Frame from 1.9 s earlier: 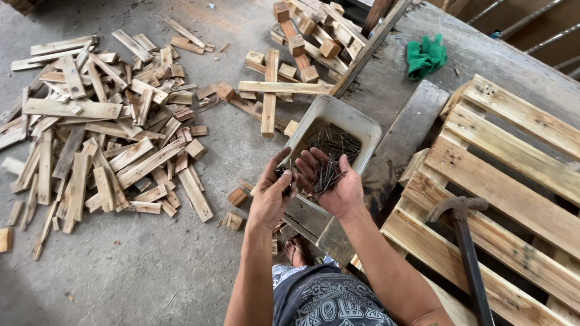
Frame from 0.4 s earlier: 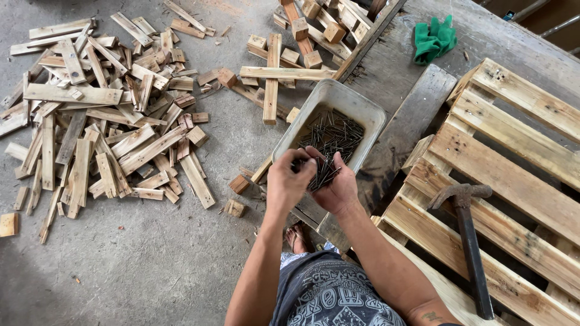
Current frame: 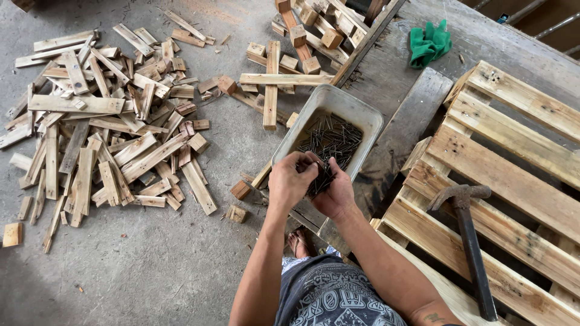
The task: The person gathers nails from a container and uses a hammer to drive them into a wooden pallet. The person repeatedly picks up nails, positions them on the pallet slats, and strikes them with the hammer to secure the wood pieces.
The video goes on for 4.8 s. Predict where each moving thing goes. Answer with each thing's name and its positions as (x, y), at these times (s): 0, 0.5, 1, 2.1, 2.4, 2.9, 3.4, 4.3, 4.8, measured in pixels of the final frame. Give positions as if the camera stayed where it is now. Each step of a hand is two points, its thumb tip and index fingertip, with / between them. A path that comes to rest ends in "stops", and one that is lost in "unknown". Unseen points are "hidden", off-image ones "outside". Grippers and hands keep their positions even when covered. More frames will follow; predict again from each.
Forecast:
handful of loose dark nails: (321, 179) (318, 181) (315, 188) (318, 193) (318, 188) (325, 186) (325, 181) (324, 188) (325, 189)
bundle of aligned dark nails: (302, 168) (283, 170) (271, 168) (268, 171) (279, 173) (277, 182) (303, 195) (285, 198) (291, 194)
left hand: (315, 166)/(309, 161) (280, 150)/(288, 145) (261, 149)/(270, 157) (248, 156)/(264, 157) (253, 163)/(272, 160) (295, 175)/(295, 177) (315, 190)/(310, 185) (287, 186)/(294, 165) (285, 166)/(289, 172)
right hand: (333, 157)/(308, 153) (330, 162)/(307, 157) (326, 166)/(301, 165) (326, 166)/(303, 176) (329, 163)/(306, 172) (341, 163)/(310, 161) (337, 164)/(309, 159) (336, 165)/(312, 162) (337, 168)/(313, 164)

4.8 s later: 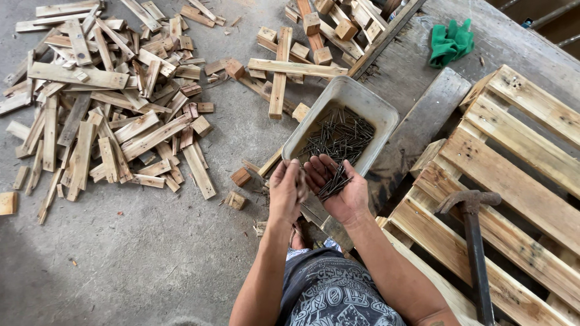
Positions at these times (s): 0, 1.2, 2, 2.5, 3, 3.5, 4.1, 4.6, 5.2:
bundle of aligned dark nails: (299, 186) (317, 173) (296, 173) (288, 173) (288, 186) (290, 186) (295, 178) (300, 171) (288, 183)
left hand: (296, 156)/(300, 163) (331, 171)/(329, 164) (313, 166)/(314, 159) (306, 170)/(306, 173) (299, 181)/(311, 165) (286, 160)/(293, 168) (336, 182)/(323, 175) (320, 164)/(319, 160) (304, 176)/(305, 177)
right hand: (347, 163)/(324, 157) (338, 162)/(319, 155) (337, 155)/(322, 165) (322, 167)/(321, 174) (336, 160)/(322, 167) (346, 157)/(326, 166) (342, 158)/(318, 160) (344, 161)/(326, 166) (321, 171)/(317, 174)

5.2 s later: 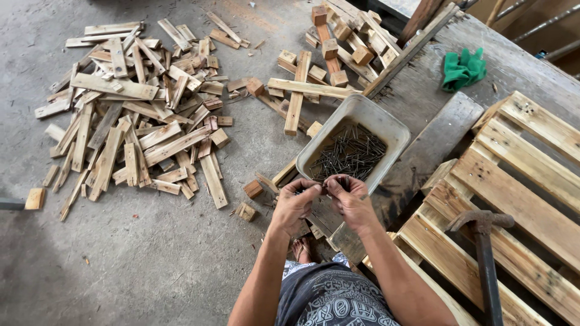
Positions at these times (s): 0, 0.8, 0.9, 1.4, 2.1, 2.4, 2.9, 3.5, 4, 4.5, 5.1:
handful of loose dark nails: (342, 187) (375, 197) (390, 208) (435, 245) (481, 301) (492, 305) (497, 309) (492, 300) (500, 298) (486, 316) (489, 308)
bundle of aligned dark nails: (300, 191) (319, 204) (333, 207) (402, 228) (468, 260) (469, 293) (482, 298) (462, 283) (443, 287) (428, 282) (475, 325)
left hand: (315, 185)/(317, 186) (324, 188)/(336, 175) (339, 191)/(350, 182) (421, 236)/(415, 235) (485, 264)/(489, 256) (485, 267)/(485, 269) (495, 310)/(485, 301) (478, 286)/(476, 274) (437, 262)/(458, 274) (412, 255)/(429, 263) outside/(481, 317)
right hand: (332, 182)/(329, 184) (383, 176)/(361, 178) (401, 189)/(381, 186) (483, 248)/(442, 216) (524, 287)/(482, 262) (535, 294)/(494, 269) (536, 297)/(496, 269) (507, 281)/(486, 275) (486, 291)/(485, 292) (493, 287)/(477, 296) (542, 297)/(494, 273)

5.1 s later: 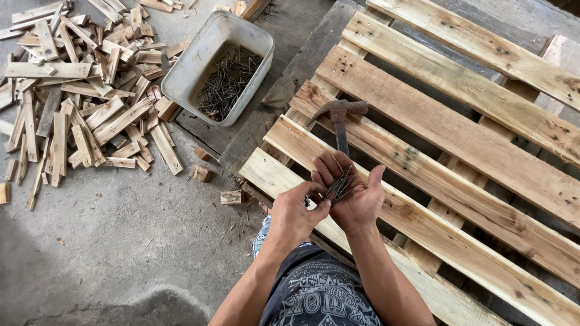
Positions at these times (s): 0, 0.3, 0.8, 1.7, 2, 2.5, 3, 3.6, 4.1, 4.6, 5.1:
handful of loose dark nails: (339, 187) (338, 188) (337, 187) (325, 198) (326, 194) (328, 189) (337, 189) (339, 188) (339, 188) (331, 192) (328, 191)
bundle of aligned dark nails: (313, 198) (308, 198) (307, 195) (300, 187) (301, 189) (298, 187) (283, 183) (303, 200) (313, 207) (285, 195) (292, 186)
left hand: (329, 203)/(322, 193) (326, 199)/(323, 193) (320, 193)/(315, 190) (309, 181)/(310, 173) (313, 187)/(313, 177) (275, 174)/(296, 168) (300, 171)/(298, 184) (321, 197)/(320, 185) (325, 205)/(324, 199) (300, 194)/(301, 186) (266, 166)/(288, 166)
right hand: (388, 169)/(337, 152) (383, 167)/(335, 154) (366, 164)/(335, 161) (321, 180)/(318, 177) (324, 181)/(319, 184) (317, 182)/(319, 187) (374, 166)/(331, 168) (382, 169)/(332, 155) (384, 173)/(336, 156) (321, 194)/(315, 187) (310, 186)/(309, 182)

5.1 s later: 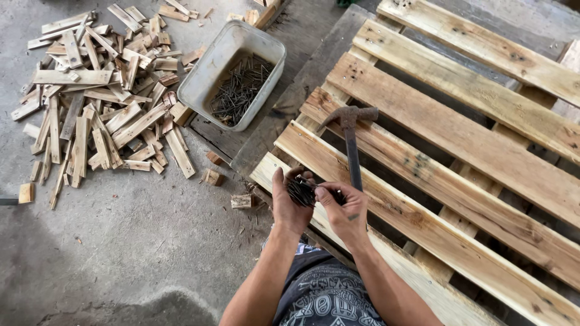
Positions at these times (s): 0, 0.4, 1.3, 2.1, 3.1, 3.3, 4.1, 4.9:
handful of loose dark nails: (337, 197) (337, 191) (341, 191) (351, 187) (341, 179) (343, 180) hidden hidden
bundle of aligned dark nails: (301, 191) (301, 185) (321, 189) (302, 193) (315, 195) (308, 190) (308, 199) (301, 194)
left hand: (276, 171)/(298, 171) (274, 168)/(297, 167) (335, 192)/(332, 185) (299, 169)/(312, 176) (333, 198)/(326, 191) (330, 189)/(328, 188) (293, 171)/(316, 178) (321, 197)/(323, 190)
right hand: (319, 192)/(318, 187) (327, 184)/(319, 186) (380, 172)/(331, 163) (343, 179)/(338, 179) (386, 161)/(332, 151) (371, 159)/(336, 158) (326, 180)/(323, 183) (337, 184)/(332, 188)

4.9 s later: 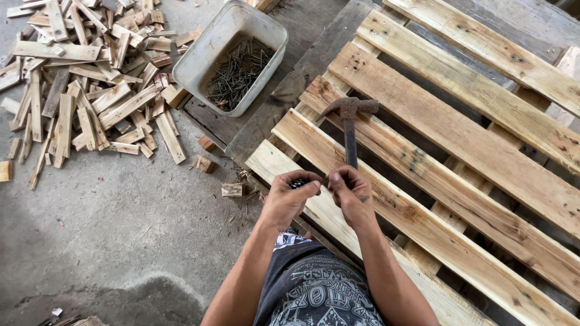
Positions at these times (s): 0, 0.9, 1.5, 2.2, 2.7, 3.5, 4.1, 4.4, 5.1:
bundle of aligned dark nails: (297, 184) (284, 169) (314, 182) (289, 179) (295, 182) (307, 192) (322, 183) (324, 176) (311, 165)
left hand: (317, 188)/(319, 181) (301, 157)/(300, 162) (326, 182)/(317, 174) (309, 177)/(312, 173) (309, 172)/(314, 170) (301, 167)/(306, 161) (314, 156)/(325, 171) (322, 151)/(330, 165) (327, 173)/(333, 177)
right hand: (334, 175)/(328, 179) (369, 148)/(325, 152) (371, 153)/(314, 140) (344, 162)/(344, 140) (328, 173)/(343, 143) (316, 178)/(323, 173) (354, 171)/(355, 168) (347, 169)/(351, 167) (331, 177)/(340, 178)

